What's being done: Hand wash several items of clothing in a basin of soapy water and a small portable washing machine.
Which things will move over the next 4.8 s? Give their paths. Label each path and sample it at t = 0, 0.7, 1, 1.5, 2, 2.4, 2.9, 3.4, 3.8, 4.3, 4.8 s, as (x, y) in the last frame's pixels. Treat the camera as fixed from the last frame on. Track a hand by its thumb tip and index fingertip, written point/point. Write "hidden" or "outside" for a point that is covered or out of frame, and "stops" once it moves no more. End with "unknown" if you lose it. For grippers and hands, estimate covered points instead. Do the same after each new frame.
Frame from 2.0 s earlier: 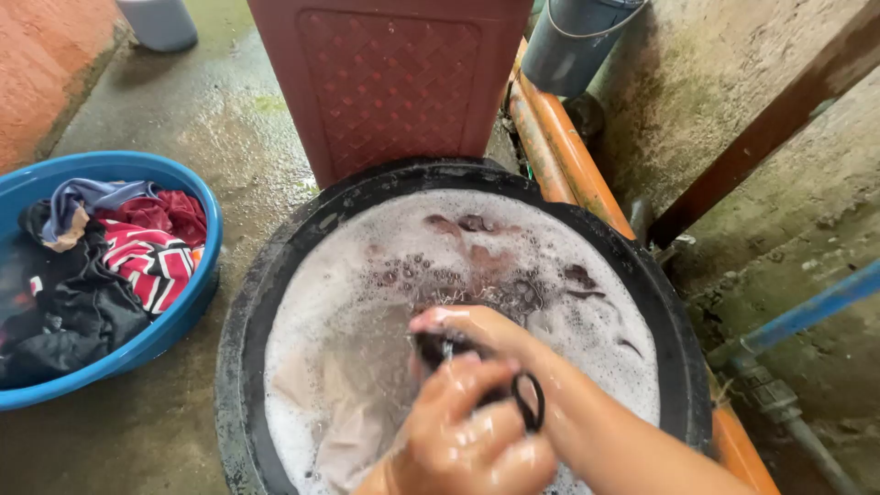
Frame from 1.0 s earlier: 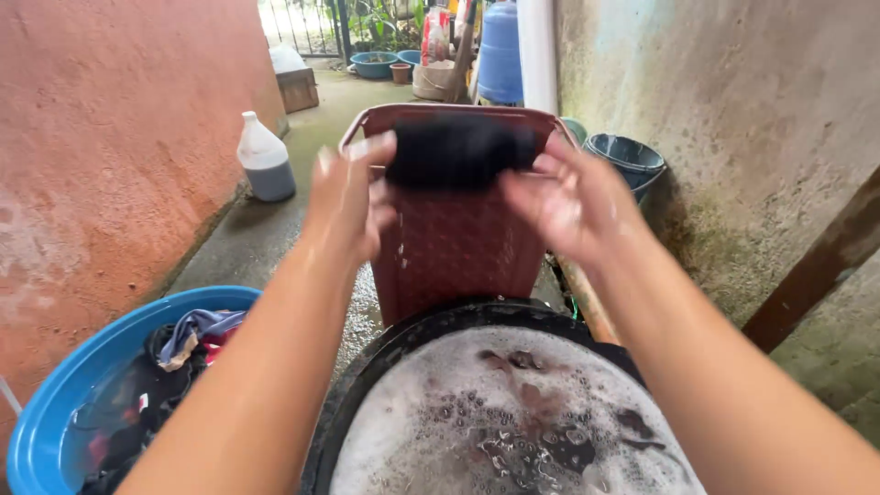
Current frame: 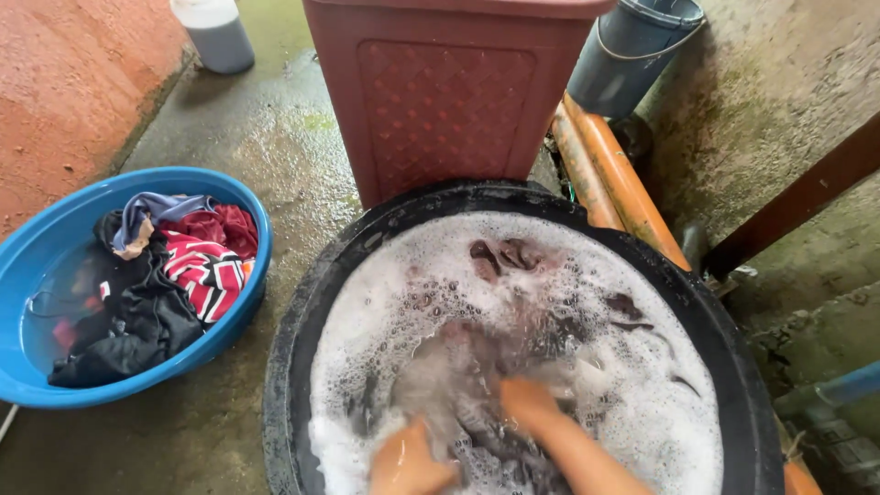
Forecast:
cream garment: (437, 385) (486, 404) (499, 399) (452, 413) (456, 431) (383, 336) (467, 400) (453, 378) (486, 333) (538, 362) (551, 360)
left hand: (448, 486)/(425, 457) (492, 397)/(433, 421) (441, 363)/(406, 346) outside/(466, 493) (405, 396)/(452, 387) (209, 318)/(315, 271) (482, 453)/(450, 415) (378, 337)/(445, 325) (341, 395)/(386, 404) (460, 324)/(523, 324) (445, 352)/(497, 367)
right hand: (497, 404)/(500, 385) (507, 416)/(493, 368) (571, 369)/(570, 319) (499, 486)/(478, 452) (577, 299)/(548, 280) (558, 347)/(542, 347) (506, 480)/(487, 407) (447, 457)/(497, 360) (558, 274)/(565, 229) (612, 289)/(584, 246) (665, 300)/(590, 279)

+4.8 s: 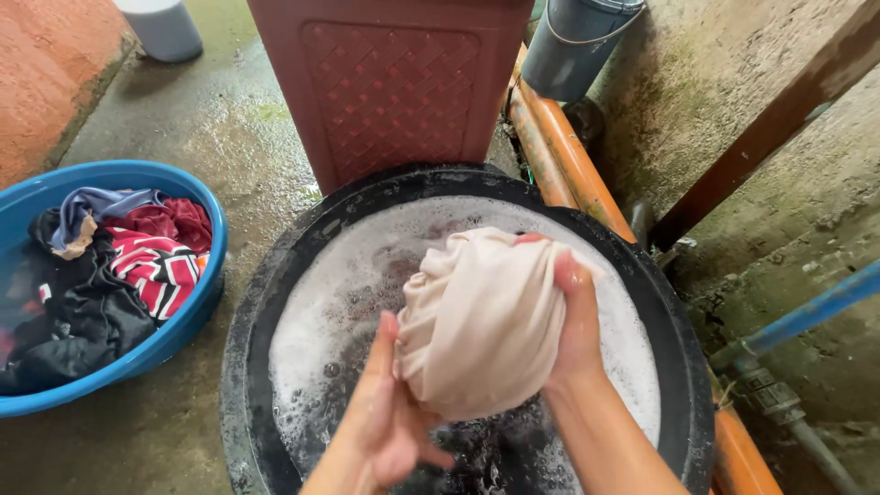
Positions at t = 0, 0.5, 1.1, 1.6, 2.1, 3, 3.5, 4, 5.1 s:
cream garment: (481, 323) (450, 325) (471, 394) (394, 281) outside hidden hidden hidden hidden
mauve-brown garment: (461, 263) (461, 263) (461, 263) (461, 263) (461, 263) (404, 343) (304, 310) (387, 355) (409, 399)
left hand: (383, 321)/(438, 337) (434, 308)/(417, 279) (542, 494)/(533, 482) (327, 235)/(368, 236) (307, 45)/(281, 43) (383, 317)/(392, 324) (180, 236)/(245, 239) (372, 326)/(355, 328) (372, 341)/(376, 333)
right hand: (572, 257)/(515, 246) (523, 266)/(479, 269) (418, 364)/(440, 363) (466, 230)/(434, 255) outside (430, 415)/(436, 393) (421, 347)/(415, 331) (432, 302)/(423, 292) (435, 314)/(450, 312)

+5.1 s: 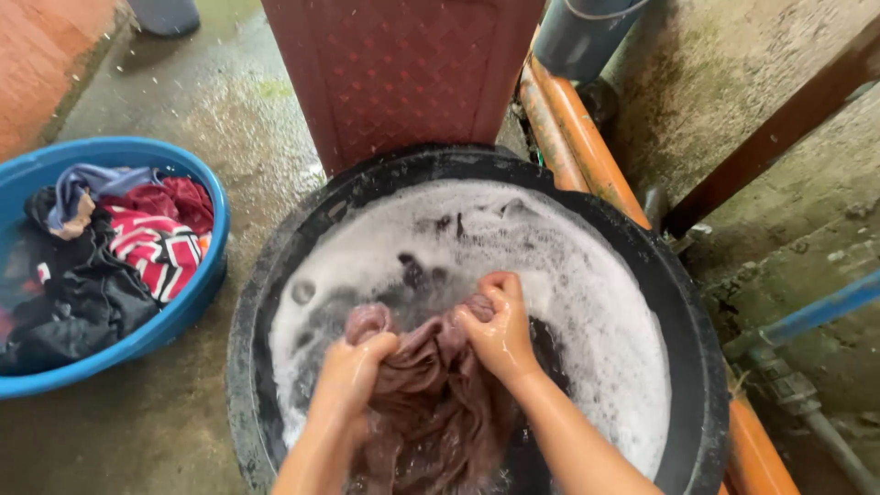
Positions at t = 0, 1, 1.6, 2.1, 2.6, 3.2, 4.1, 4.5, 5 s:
mauve-brown garment: (429, 399) (246, 302) (468, 213) (343, 235) (453, 273) (450, 271) (490, 332) (484, 312) (452, 294)
left hand: (388, 337)/(392, 327) (163, 245)/(203, 190) unknown
right hand: (453, 309)/(468, 306) (427, 314)/(410, 300) (482, 183)/(473, 139) (504, 238)/(418, 221) (563, 214)/(497, 212) (439, 242)/(460, 224) (442, 294)/(451, 302) (473, 301)/(481, 311) unknown

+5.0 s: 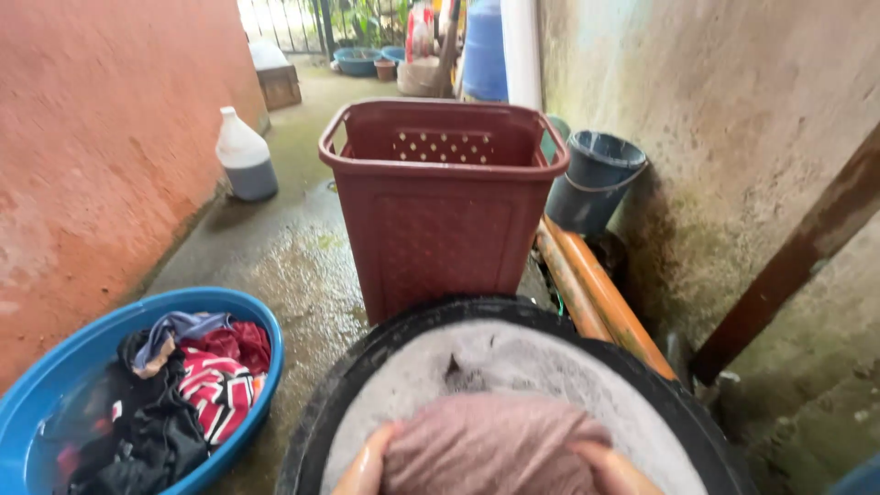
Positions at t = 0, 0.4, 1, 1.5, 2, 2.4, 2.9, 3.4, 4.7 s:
mauve-brown garment: (492, 447) (464, 111) hidden hidden hidden hidden hidden hidden hidden
black garment with thin straps: hidden hidden (525, 490) outside (527, 453) outside outside (441, 490) (448, 469)
left hand: (389, 425)/(423, 432) (350, 128)/(344, 138) outside/(412, 455) outside outside/(448, 482) outside outside/(431, 480) outside/(413, 467) outside

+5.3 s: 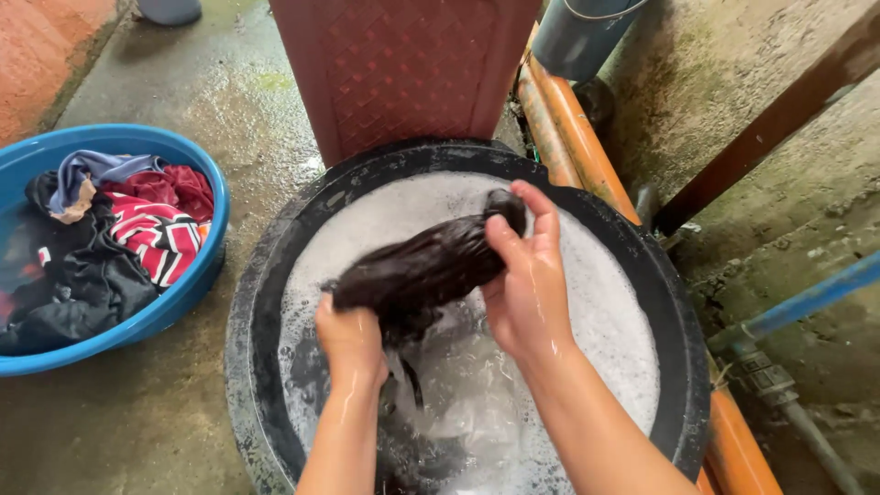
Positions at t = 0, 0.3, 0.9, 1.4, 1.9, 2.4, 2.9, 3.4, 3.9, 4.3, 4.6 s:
black garment with thin straps: (419, 272) (455, 265) (436, 279) (486, 340) (426, 249) (428, 236) (423, 284) (408, 312) outside hidden hidden
left hand: (375, 294)/(370, 281) (449, 276)/(445, 248) (397, 226)/(425, 240) (495, 345)/(486, 327) (399, 193)/(394, 194) (375, 171)/(394, 178) (402, 246)/(394, 252) (381, 265)/(405, 282) outside (362, 191)/(353, 181) (390, 354)/(374, 299)
right hand: (483, 228)/(504, 193) (516, 238)/(452, 235) (423, 274)/(432, 253) (436, 281)/(428, 286) (488, 178)/(425, 203) (453, 243)/(389, 241) (462, 233)/(437, 250) (440, 268)/(428, 274) outside (490, 129)/(490, 133) (418, 302)/(430, 283)

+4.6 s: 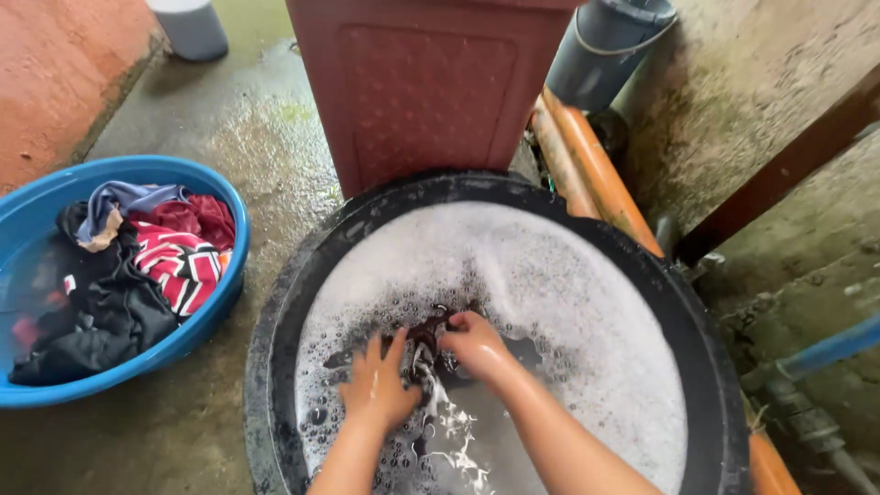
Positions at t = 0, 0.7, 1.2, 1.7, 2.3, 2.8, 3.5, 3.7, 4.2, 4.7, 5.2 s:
dark maroon garment: (424, 344) (416, 413) (447, 400) (429, 404) (489, 435) (482, 448) (449, 382) (448, 364) (470, 441) (478, 338) (585, 369)
left hand: (416, 399)/(399, 341) (400, 366)/(378, 348) (404, 403)/(375, 375) (403, 411)/(397, 413) (440, 364)/(465, 369) (438, 430)/(424, 419) (389, 262)/(416, 290) (253, 256)/(281, 267) (385, 319)/(458, 299) (363, 280)/(412, 259) (401, 318)/(527, 342)
right hand: (443, 344)/(453, 323) (432, 367)/(434, 333) (470, 352)/(491, 286) (468, 421)/(472, 414) (483, 339)/(489, 343) (433, 478)/(446, 396) (445, 459)/(477, 371) (531, 288)/(527, 264) (437, 265)/(390, 223) (521, 307)/(458, 295) (572, 279)/(550, 229)

